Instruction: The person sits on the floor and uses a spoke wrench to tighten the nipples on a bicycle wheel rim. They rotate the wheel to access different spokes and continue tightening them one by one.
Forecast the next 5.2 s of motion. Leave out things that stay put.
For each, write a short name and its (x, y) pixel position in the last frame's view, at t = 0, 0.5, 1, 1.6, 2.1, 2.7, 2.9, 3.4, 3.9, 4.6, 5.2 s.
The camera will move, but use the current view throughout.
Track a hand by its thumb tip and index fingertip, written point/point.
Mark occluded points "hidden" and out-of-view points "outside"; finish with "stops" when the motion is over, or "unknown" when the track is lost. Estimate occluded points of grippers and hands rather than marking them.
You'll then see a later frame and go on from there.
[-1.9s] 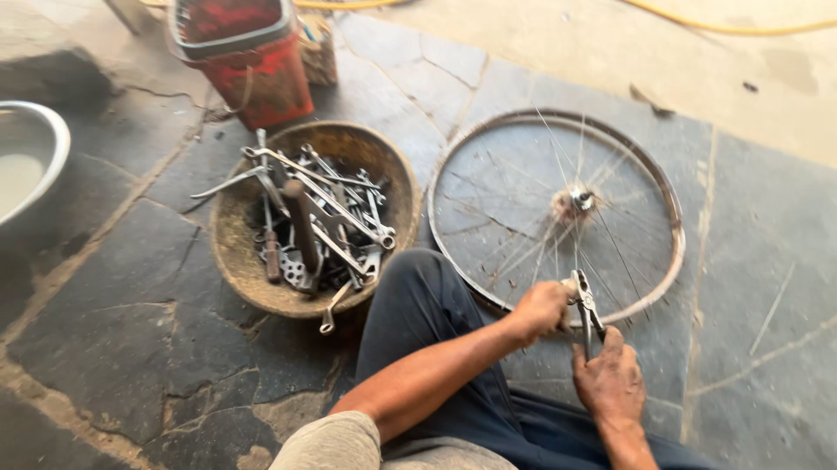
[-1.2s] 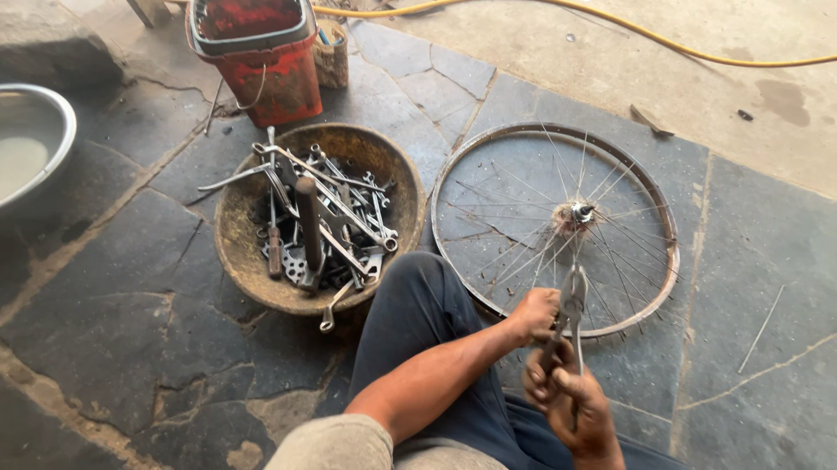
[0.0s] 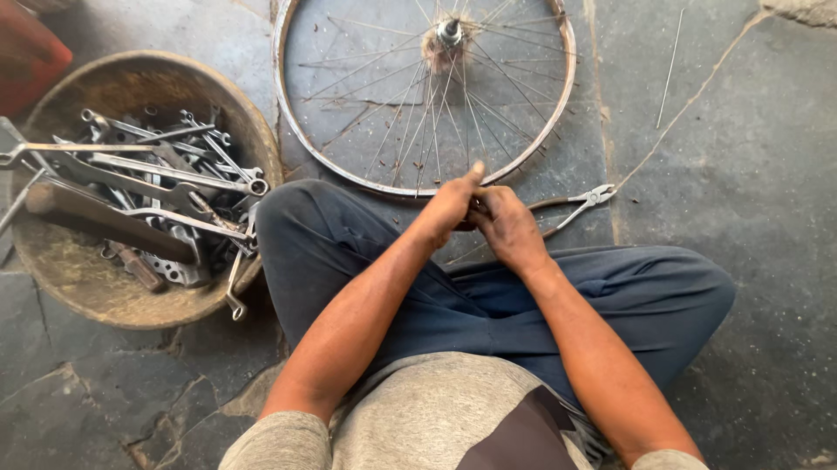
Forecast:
rusty spoked bicycle wheel: (426, 63) (426, 63) (429, 67) (434, 38) (421, 32) (426, 33) (428, 31) (427, 33) (428, 32) (441, 32) (441, 31)
ring-shaped spoke wrench: (477, 205) (569, 185) (562, 177) (549, 181) (499, 180) (491, 168) (495, 178) (496, 163) (494, 166) (511, 160) (507, 172)
left hand: (476, 166)/(488, 197) (453, 140)/(443, 139) (482, 204)/(473, 182) (480, 156)/(466, 154) (474, 149)/(463, 151) (477, 152)/(468, 153) (480, 147)/(470, 148) (479, 149)/(469, 150) (481, 150)/(469, 150) (496, 170)/(505, 150) (499, 156)/(514, 145)
right hand: (475, 212)/(477, 192) (570, 180)/(574, 165) (567, 170)/(567, 159) (556, 175)/(556, 166) (506, 177)/(502, 170) (498, 169)/(492, 166) (497, 178)/(496, 170) (497, 160)/(497, 155) (496, 167)/(497, 159) (510, 163)/(530, 134) (502, 163)/(498, 183)

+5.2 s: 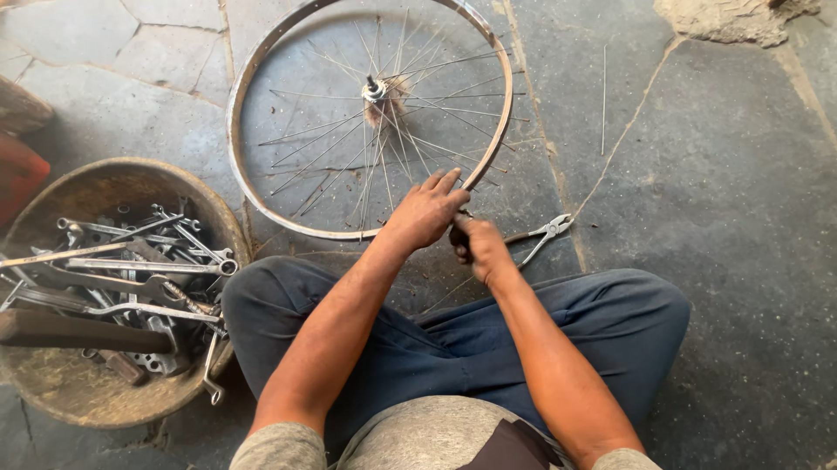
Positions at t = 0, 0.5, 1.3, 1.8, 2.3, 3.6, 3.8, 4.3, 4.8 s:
rusty spoked bicycle wheel: (371, 112) (354, 116) (351, 136) (353, 152) (353, 153) (349, 161) (349, 159) (342, 148) (348, 144)
ring-shaped spoke wrench: (462, 221) (451, 220) (463, 237) (472, 253) (465, 261) (505, 243) (517, 225) (489, 219) (490, 222)
left hand: (449, 210)/(462, 197) (445, 218)/(455, 214) (453, 241)/(459, 228) (459, 251)/(462, 243) (459, 247)/(462, 237) (456, 259)/(451, 219) (447, 251)/(448, 227) (430, 235)/(439, 220) (423, 235)/(434, 223)
right hand: (456, 214)/(456, 232) (446, 230)/(459, 229) (451, 246)/(462, 242) (475, 243)/(475, 268) (468, 246)/(467, 262) (511, 240)/(505, 232) (517, 221)/(516, 211) (499, 212)/(491, 206) (499, 220)/(493, 212)

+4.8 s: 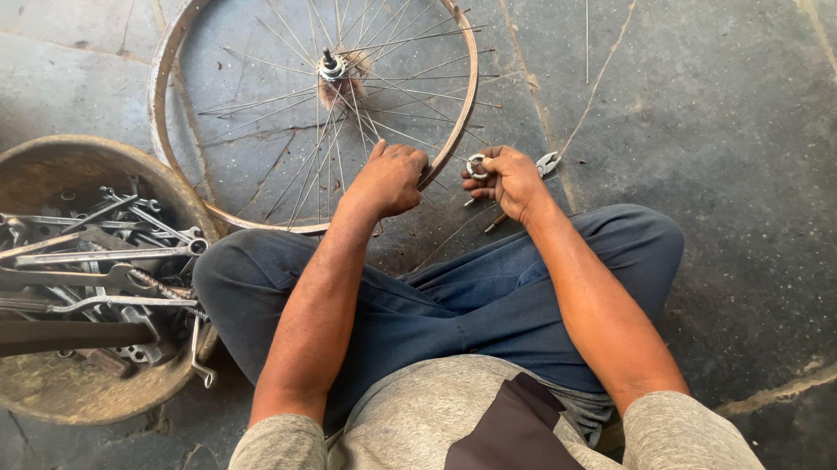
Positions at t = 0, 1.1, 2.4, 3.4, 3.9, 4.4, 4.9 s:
ring-shaped spoke wrench: (477, 166) (469, 165) (470, 176) (464, 178) (467, 177) (464, 178) (470, 171)
left hand: (409, 185)/(419, 172) (461, 177)/(460, 161) (454, 178)/(454, 172) (451, 175)/(453, 175) (448, 170)/(449, 171) (448, 171)/(452, 171) (447, 183)/(451, 172)
right hand: (487, 162)/(480, 154) (476, 166)/(482, 152) (459, 185)/(471, 187) (470, 167)/(458, 196) (462, 185)/(450, 192) (471, 168)/(459, 195) (465, 166)/(473, 167)

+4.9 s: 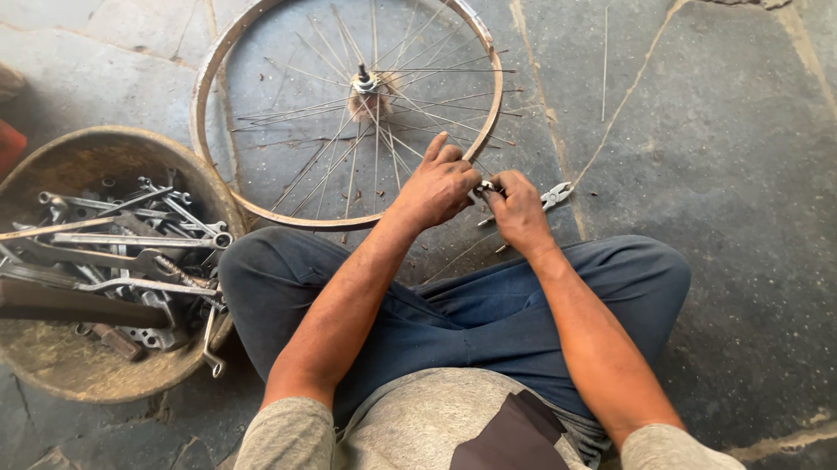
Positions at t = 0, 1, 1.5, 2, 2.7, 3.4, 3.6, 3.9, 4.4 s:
ring-shaped spoke wrench: (487, 188) (481, 194) (479, 194) (474, 200) hidden hidden hidden hidden hidden
left hand: (464, 197)/(468, 187) (474, 202)/(482, 166) (475, 202)/(478, 171) (458, 188)/(473, 177) (458, 181)/(480, 160) (461, 181)/(479, 166) (462, 177)/(479, 166) (461, 182)/(477, 170) (462, 184)/(477, 173)
right hand: (482, 183)/(490, 185) (484, 195)/(482, 188) (485, 193)/(476, 185) (484, 178)/(474, 208) (470, 202)/(484, 193) (479, 195)/(479, 200) (472, 202)/(486, 196) (473, 203)/(486, 198) (472, 201)/(474, 205)

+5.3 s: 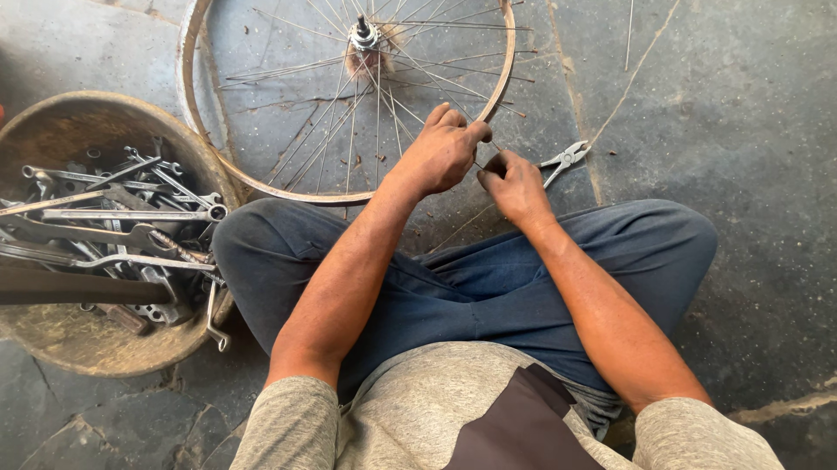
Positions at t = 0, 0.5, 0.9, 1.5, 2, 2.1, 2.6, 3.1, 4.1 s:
rusty spoked bicycle wheel: (349, 67) (346, 67) (352, 68) (352, 64) (352, 63) (351, 63) (351, 64) (350, 65) (351, 49)
ring-shaped spoke wrench: hidden (515, 179) (498, 189) (489, 172) (485, 172) (490, 178) (483, 172) (484, 172) (486, 163)
left hand: (467, 144)/(484, 137) (474, 151)/(487, 132) (473, 162)/(482, 150) (472, 151)/(469, 147) (471, 150)/(467, 148) (471, 152)/(467, 149) (465, 150)/(465, 149) (467, 149)/(467, 149) (478, 161)/(481, 154)
right hand: (481, 173)/(489, 173) (506, 143)/(497, 158) (488, 164)/(485, 172) (494, 162)/(487, 156) (492, 171)/(484, 158) (493, 174)/(483, 162) (490, 170)/(482, 154) (487, 169)/(482, 155) (495, 149)/(498, 140)

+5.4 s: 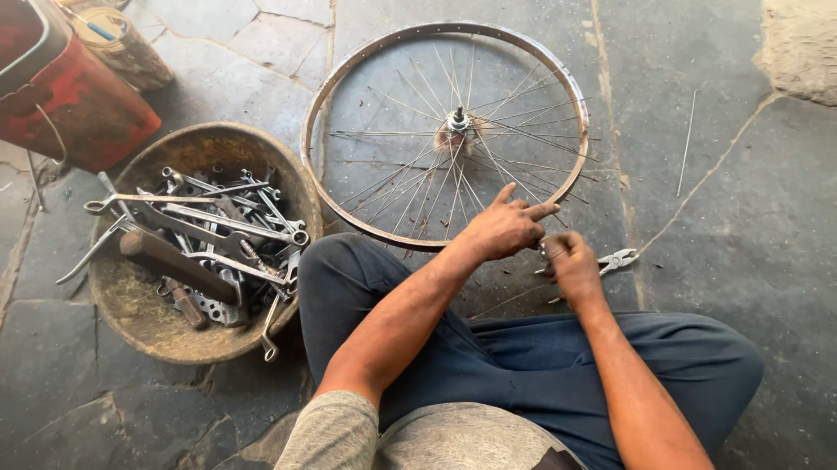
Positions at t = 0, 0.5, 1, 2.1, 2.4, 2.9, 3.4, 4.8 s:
ring-shaped spoke wrench: (548, 248) (534, 259) (547, 272) (554, 272) (543, 275) (558, 268) (546, 273) hidden
right hand: (553, 240)/(553, 242) (529, 261)/(540, 262) (538, 244)/(530, 253) (551, 237)/(536, 250) (540, 241)/(529, 253) (550, 236)/(539, 249) (536, 247)/(527, 255) (527, 251)/(527, 259)

